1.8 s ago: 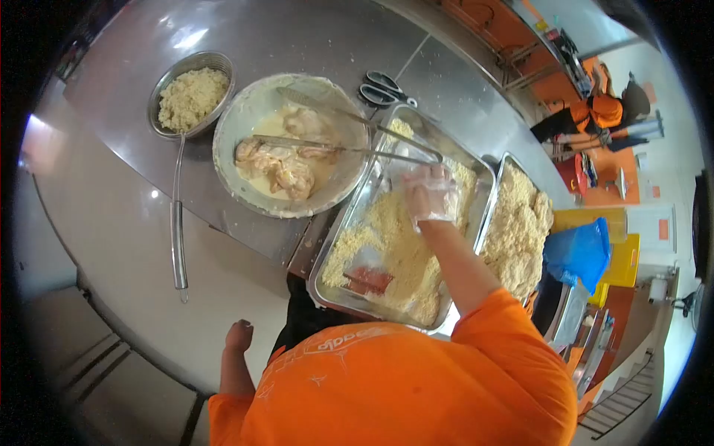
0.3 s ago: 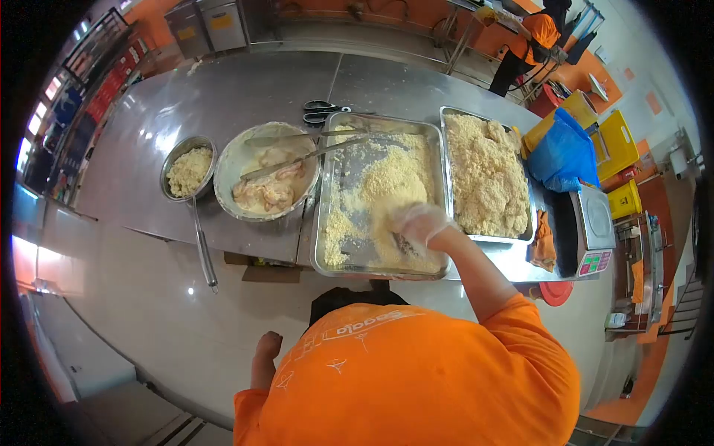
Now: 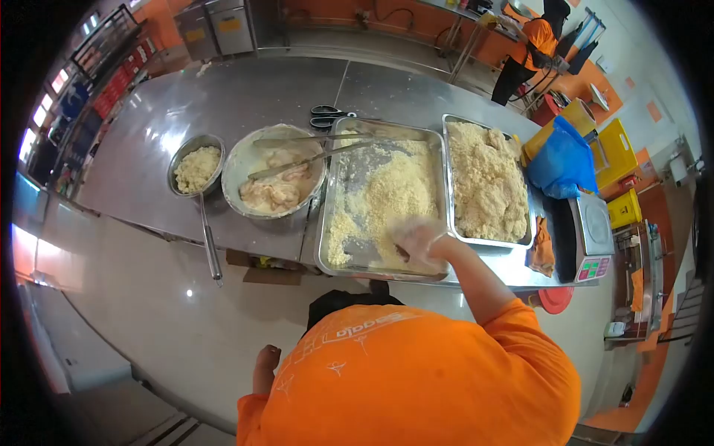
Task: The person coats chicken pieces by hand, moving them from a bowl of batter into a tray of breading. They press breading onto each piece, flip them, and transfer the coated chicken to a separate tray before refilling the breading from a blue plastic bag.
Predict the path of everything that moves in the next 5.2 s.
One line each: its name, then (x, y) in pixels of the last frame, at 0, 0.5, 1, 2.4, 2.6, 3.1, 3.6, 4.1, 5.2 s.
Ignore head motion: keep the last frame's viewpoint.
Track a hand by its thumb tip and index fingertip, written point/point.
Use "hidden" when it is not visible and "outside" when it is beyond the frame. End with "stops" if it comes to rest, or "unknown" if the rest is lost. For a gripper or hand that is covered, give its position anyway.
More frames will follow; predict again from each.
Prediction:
right hand: (408, 242)/(406, 240) (386, 189)/(385, 166) (401, 167)/(402, 168) (397, 189)/(390, 179) (381, 195)/(372, 175) (392, 162)/(372, 169) (376, 181)/(373, 172) (383, 187)/(378, 173) (382, 179)/(379, 165)

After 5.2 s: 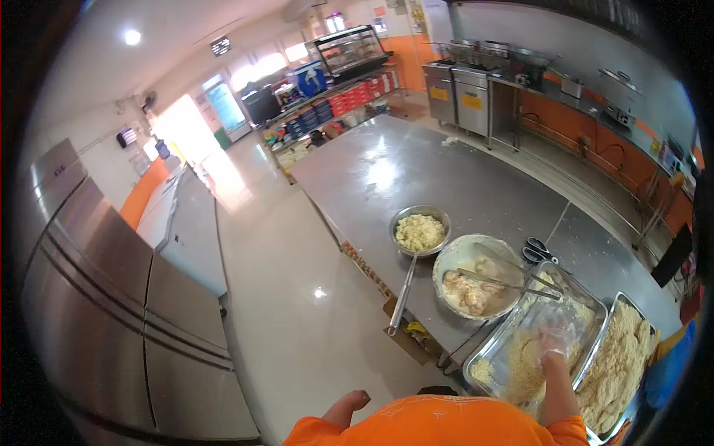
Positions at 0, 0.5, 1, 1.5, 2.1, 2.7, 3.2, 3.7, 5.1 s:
breaded chicken piece: hidden (547, 333) (550, 358) (543, 350) (543, 350) (543, 350) (543, 350) (543, 350) (555, 343)
left hand: (370, 401)/(366, 400) (386, 391)/(382, 392) (371, 390)/(366, 388) (363, 394)/(360, 391) (360, 397)/(357, 396) (371, 398)/(366, 397) (355, 404)/(353, 403) (372, 396)/(370, 393) (364, 396)/(360, 393)
right hand: (545, 327)/(549, 314) (537, 327)/(538, 316) (543, 367)/(551, 357) (547, 377)/(548, 371) (520, 382)/(529, 364) (488, 370)/(490, 354) (559, 336)/(549, 332) (571, 312)/(571, 303) (549, 349)/(552, 327)

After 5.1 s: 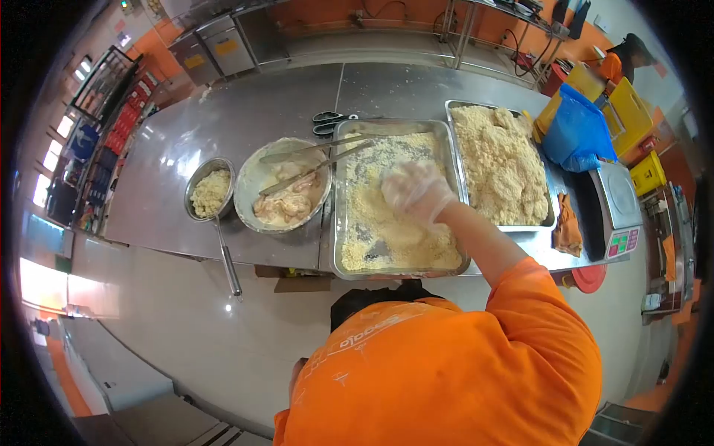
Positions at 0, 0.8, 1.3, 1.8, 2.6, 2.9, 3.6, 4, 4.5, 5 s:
breaded chicken piece: (404, 192) (403, 193) (403, 193) (396, 179) (400, 196) (400, 196) (387, 179) (393, 184) (403, 198) (412, 190)
left hand: (314, 358)/(310, 359) (310, 352)/(308, 353) (317, 366)/(314, 365) (314, 361)/(312, 360) (309, 347)/(307, 347) (323, 333)/(320, 333) (315, 362)/(310, 361) (316, 364)/(313, 365) (311, 361)/(307, 361) (314, 365)/(310, 367)
right hand: (405, 200)/(392, 179) (401, 265)/(384, 250) (373, 234)/(371, 228) (375, 173)/(382, 162) (511, 109)/(509, 110) (419, 174)/(416, 163) (367, 174)/(366, 159) (377, 191)/(373, 178) (401, 217)/(398, 205) (419, 188)/(409, 172)

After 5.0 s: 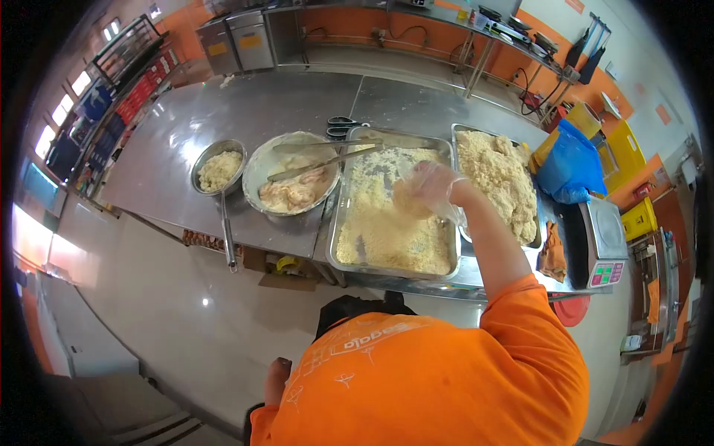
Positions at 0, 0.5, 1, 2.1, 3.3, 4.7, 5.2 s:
breaded chicken piece: (411, 198) (486, 158) (515, 151) (497, 153) hidden hidden hidden
battered chicken piece: (297, 163) (297, 163) (297, 163) (297, 163) (297, 163) (287, 170) (271, 153)
left hand: (290, 361)/(286, 362) (304, 354)/(301, 353) (334, 337)/(330, 335) (355, 349)/(349, 350) (274, 365)/(271, 365) (276, 370)/(274, 370) (270, 364)/(268, 364)
right hand: (419, 194)/(412, 178) (505, 155)/(504, 142) (539, 144)/(536, 139) (515, 149)/(512, 147) (341, 142)/(322, 127) (353, 164)/(355, 159) (342, 147)/(333, 143)

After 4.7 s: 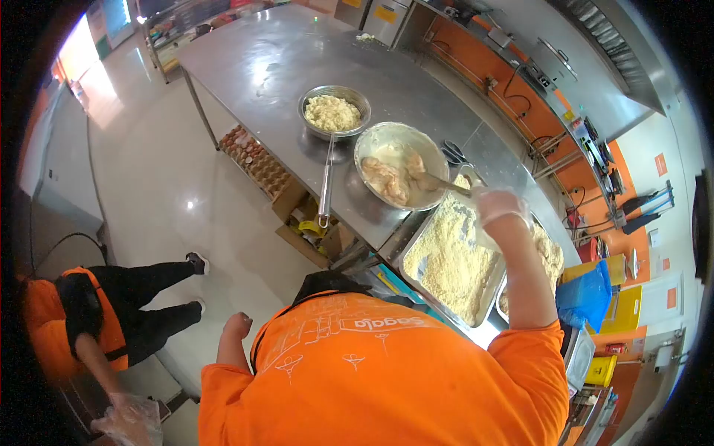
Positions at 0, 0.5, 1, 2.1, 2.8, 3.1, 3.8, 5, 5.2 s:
metal tongs: (455, 187) (449, 163) (457, 157) (473, 172) (436, 145) (445, 176) (498, 171) (545, 254) (536, 221)
battered chicken piece: (415, 166) (403, 139) (418, 136) (429, 186) (386, 144) (385, 161) (428, 166) (452, 262) (452, 262)
left hand: (250, 322)/(246, 320) (256, 317)/(251, 315) (250, 327)/(246, 327) (252, 321)/(248, 320) (252, 327)/(247, 326) (255, 321)/(251, 320) (255, 318)/(249, 317) (277, 299)/(272, 294) (251, 309)/(245, 306)
right hand: (487, 208)/(486, 204) (480, 186)/(472, 177) (493, 185)/(489, 166) (505, 166)/(510, 167) (470, 162)/(463, 141) (484, 188)/(476, 172) (540, 190)/(528, 162) (580, 276)/(575, 244) (568, 249)/(567, 210)

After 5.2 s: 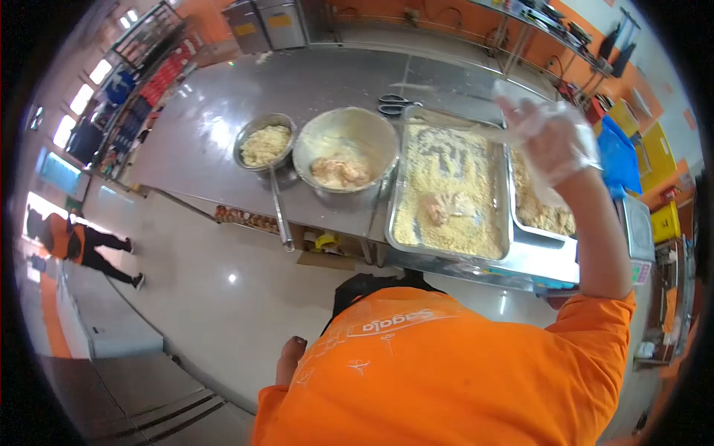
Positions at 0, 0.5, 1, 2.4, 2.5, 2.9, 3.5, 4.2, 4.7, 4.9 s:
metal tongs: (474, 126) (362, 139) (375, 122) (318, 128) (319, 130) (332, 129) (343, 128) (354, 128) stops
battered chicken piece: (327, 171) (329, 153) (341, 141) (316, 148) (316, 150) (323, 146) (328, 149) (330, 138) stops
left hand: (305, 340)/(300, 340) (316, 347)/(313, 349) (306, 354)/(304, 357) (318, 344)/(314, 343) (314, 348)/(311, 348) (314, 346)/(311, 347) (314, 341)/(312, 342) (316, 359)/(315, 363) (313, 341)/(311, 342) (316, 346)/(313, 347)
right hand: (535, 132)/(504, 91) (396, 137)/(397, 125) (430, 99)/(416, 93) (314, 107)/(354, 107) (314, 108)/(355, 108) (334, 103)/(364, 104) (344, 130)/(347, 125) (388, 114)/(400, 112) (378, 132)/(384, 129) (378, 114)/(381, 113)

